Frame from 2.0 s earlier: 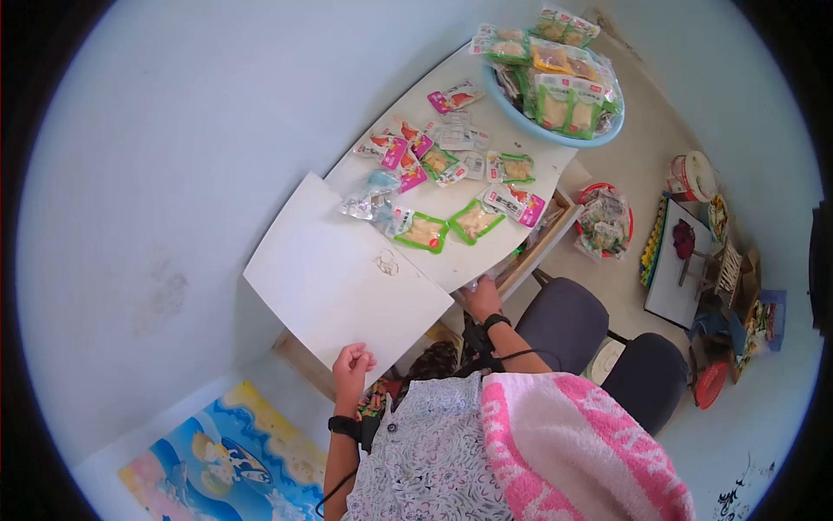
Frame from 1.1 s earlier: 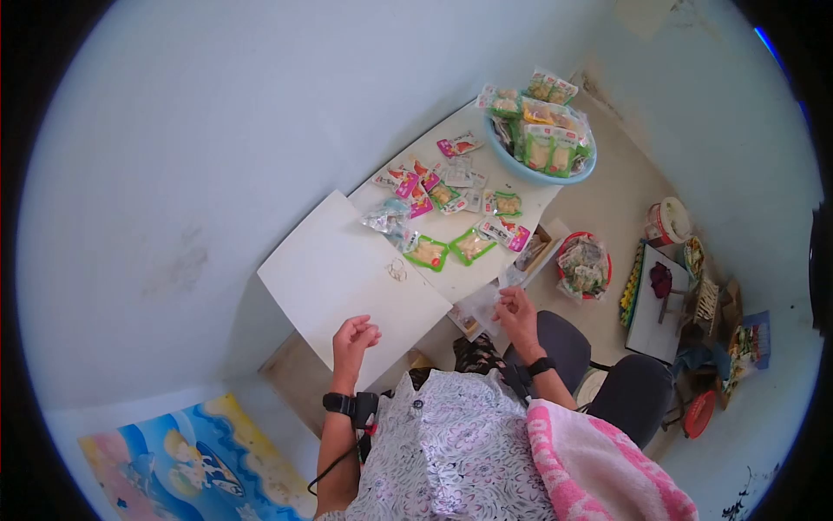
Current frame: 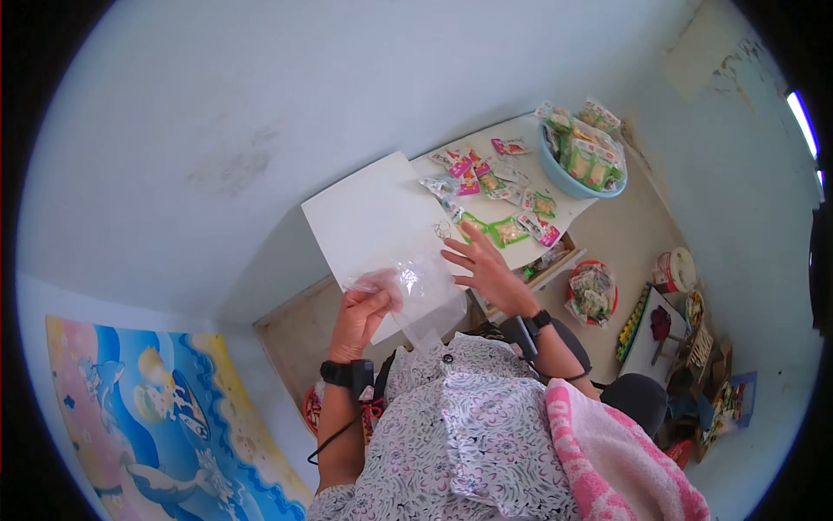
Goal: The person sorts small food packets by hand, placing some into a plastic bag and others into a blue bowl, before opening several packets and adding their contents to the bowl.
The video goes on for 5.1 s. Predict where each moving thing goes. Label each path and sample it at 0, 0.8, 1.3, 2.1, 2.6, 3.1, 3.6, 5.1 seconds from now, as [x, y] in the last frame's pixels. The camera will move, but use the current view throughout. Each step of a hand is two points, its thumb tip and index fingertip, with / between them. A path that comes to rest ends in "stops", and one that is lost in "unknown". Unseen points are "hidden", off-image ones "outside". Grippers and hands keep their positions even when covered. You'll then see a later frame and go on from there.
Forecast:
empty clear zip bag: [416, 297] [412, 268] [395, 251] [374, 279] [396, 267] [398, 258] [390, 257] [389, 260]
clear bag of teal snack packets: [442, 191] [442, 191] [442, 191] [442, 191] [442, 191] [442, 191] [439, 186] [478, 176]
left hand: [384, 291]/[393, 272] [370, 284]/[369, 287] [389, 277]/[374, 280] [373, 276]/[367, 279] [394, 254]/[392, 258] [406, 254]/[404, 255] [403, 250]/[402, 252] [399, 245]/[398, 248]
right hand: [478, 248]/[463, 227] [473, 238]/[478, 228] [388, 269]/[392, 269] [404, 263]/[406, 261] [447, 253]/[446, 251] [475, 222]/[477, 217] [450, 203]/[440, 172] [484, 168]/[477, 171]

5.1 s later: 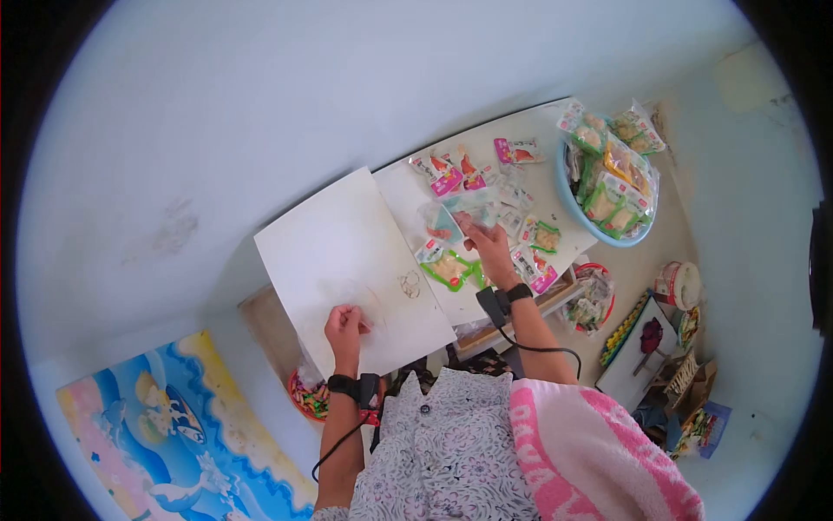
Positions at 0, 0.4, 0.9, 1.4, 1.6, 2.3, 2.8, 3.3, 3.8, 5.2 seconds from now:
empty clear zip bag: [351, 302] [336, 232] [321, 234] stops
clear bag of teal snack packets: [462, 218] [444, 275] [400, 312] [365, 330] [365, 335] [357, 334] [364, 340] [367, 352] [375, 350] [340, 354]
left hand: [356, 308]/[356, 309] [334, 236]/[334, 235] [332, 330]/[346, 311] [338, 348]/[330, 340] [341, 355]/[330, 341] [336, 357]/[313, 339] [367, 380]/[370, 382] [336, 350]/[317, 330] [346, 353]/[333, 332] [391, 376]/[390, 372]
right hand: [466, 224]/[459, 222] [453, 287]/[442, 279] [417, 320]/[402, 312] [393, 332]/[399, 331] [389, 319]/[397, 328] [382, 327]/[386, 333] [392, 334]/[395, 310] [405, 377]/[418, 367] [409, 365]/[414, 364] [381, 359]/[384, 346]

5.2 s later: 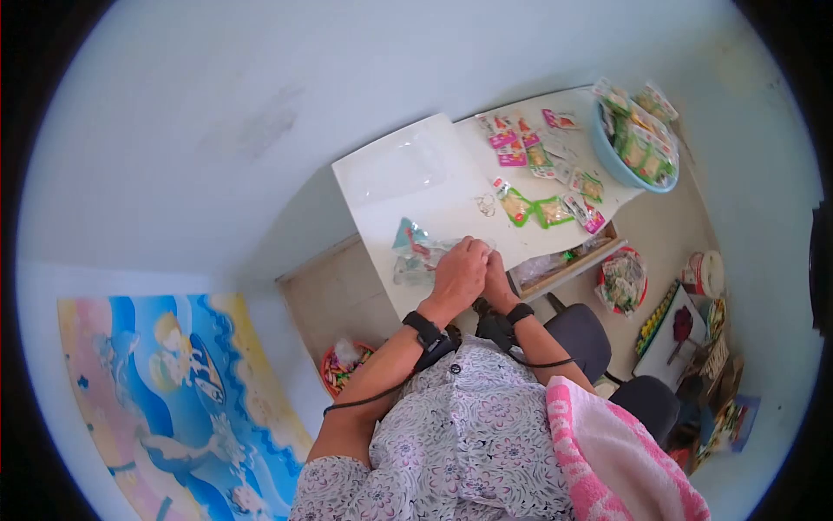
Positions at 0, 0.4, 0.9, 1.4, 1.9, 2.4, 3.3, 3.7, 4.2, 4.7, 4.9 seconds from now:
clear bag of teal snack packets: [423, 254] [440, 248] stops
pair of pink snack packets: [562, 172] [562, 172] [562, 172] [562, 172] [562, 172] [566, 174] [576, 154] [576, 173] [527, 236] [538, 254] [542, 245]
left hand: [484, 258]/[483, 255] [443, 260]/[434, 251] [420, 265]/[412, 258] [411, 266]/[401, 254] [394, 258]/[378, 253] [389, 250]/[390, 258] [388, 249]/[387, 257] [396, 248]/[393, 254] [400, 260]/[393, 255] [398, 275]/[390, 264] [391, 277]/[379, 268]
right hand: [464, 261]/[466, 252] [462, 243]/[465, 241] [465, 239]/[467, 235] [466, 231]/[471, 232] [526, 234]/[522, 236] [564, 180]/[572, 167] [576, 147]/[578, 133] [590, 166]/[585, 162] [544, 231]/[532, 225] [552, 256]/[544, 247] [558, 249]/[553, 241]

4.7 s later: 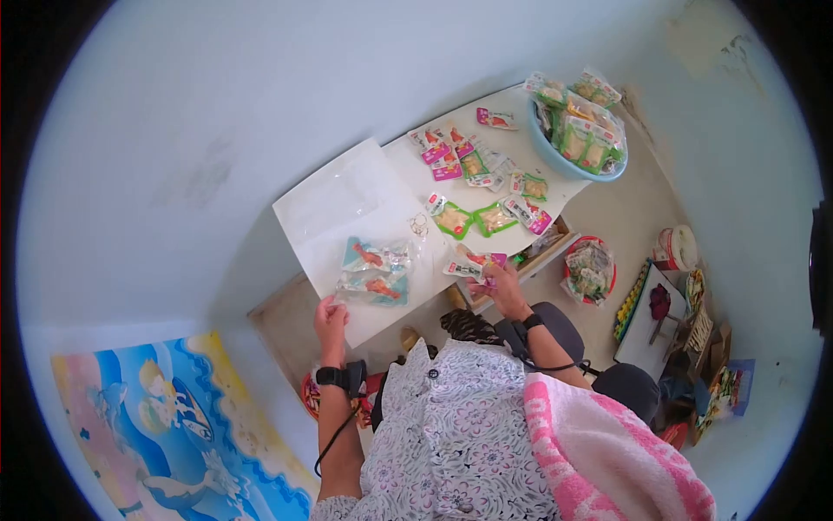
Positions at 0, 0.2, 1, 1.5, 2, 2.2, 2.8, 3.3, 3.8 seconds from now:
pair of pink snack packets: [475, 267] [482, 255] [476, 197] stops
pink and white snack packet: [492, 150] [492, 150] [492, 150] [491, 142] [498, 131] [494, 136] stops
left hand: [342, 306]/[334, 295] [336, 308]/[324, 300] [334, 294]/[321, 293] stops
right hand: [487, 268]/[480, 259] [496, 259]/[492, 251] [509, 188]/[513, 183] [494, 162]/[500, 142] [498, 152]/[499, 145] [482, 192]/[479, 181] [502, 174]/[510, 159] [503, 163]/[507, 162] [493, 208]/[491, 204]

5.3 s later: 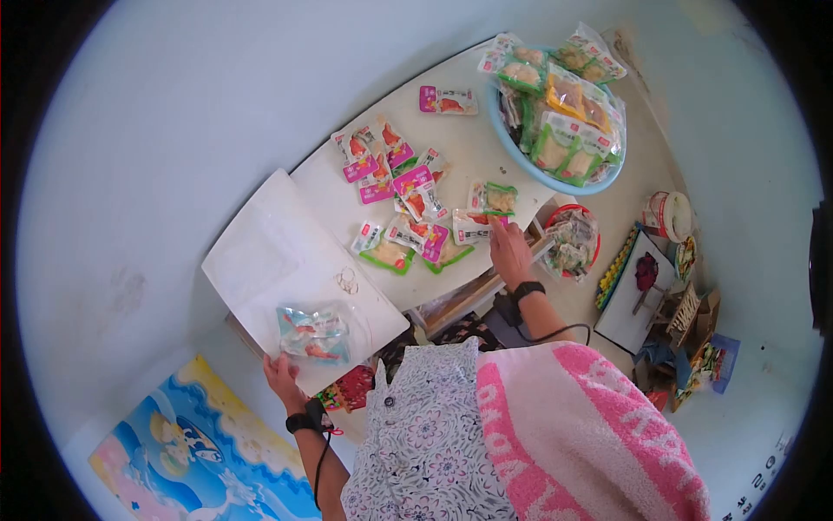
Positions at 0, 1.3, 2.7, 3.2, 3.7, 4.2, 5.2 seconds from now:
clear bag of teal snack packets: [316, 332] [316, 332] [317, 330] [318, 340] [302, 346] [321, 332] [343, 263]
left hand: [282, 356]/[270, 353] [282, 357]/[267, 352] [292, 354]/[266, 344] [299, 365]/[275, 348] [284, 378]/[274, 363] outside unknown
right hand: [497, 239]/[493, 217] [441, 248]/[441, 227] [348, 324]/[360, 318] [333, 337]/[336, 329] [318, 337]/[319, 336] [342, 317]/[338, 311] [388, 262]/[378, 253]

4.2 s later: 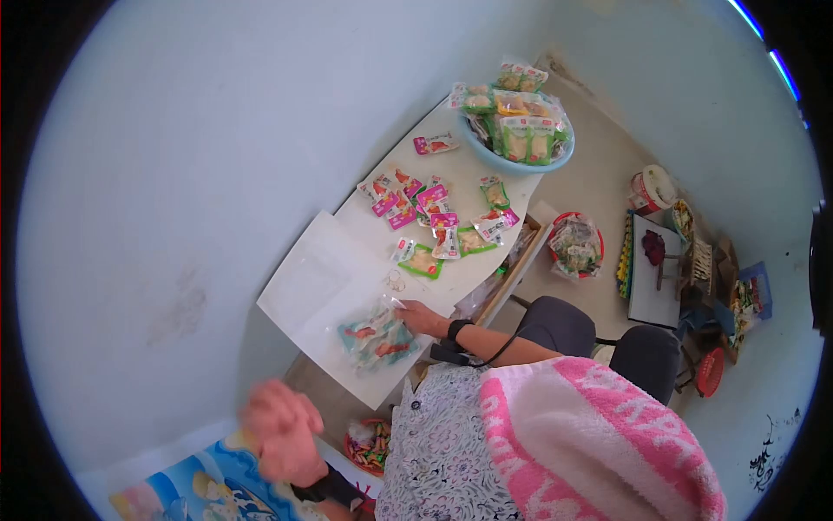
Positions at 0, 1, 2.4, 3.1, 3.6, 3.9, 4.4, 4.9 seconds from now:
empty clear zip bag: [307, 285] [307, 285] [343, 291] [352, 322] stops
clear bag of teal snack packets: [377, 337] [389, 260] [446, 176] stops
pair of pink snack packets: [445, 236] [445, 236] [445, 236] [443, 244] [431, 258] [415, 303] [431, 379] [442, 393]
left hand: [254, 458]/[277, 424] outside [359, 298]/[361, 303] [396, 314]/[385, 324] [400, 290]/[368, 276] [419, 321]/[418, 315] [430, 408]/[432, 399] [437, 427]/[432, 421]
right hand: [394, 313]/[390, 314] [424, 244]/[415, 244] [480, 258]/[479, 258] [443, 226]/[437, 213] [428, 236]/[431, 235] [405, 283]/[404, 284] [436, 397]/[429, 375] [440, 417]/[435, 403]

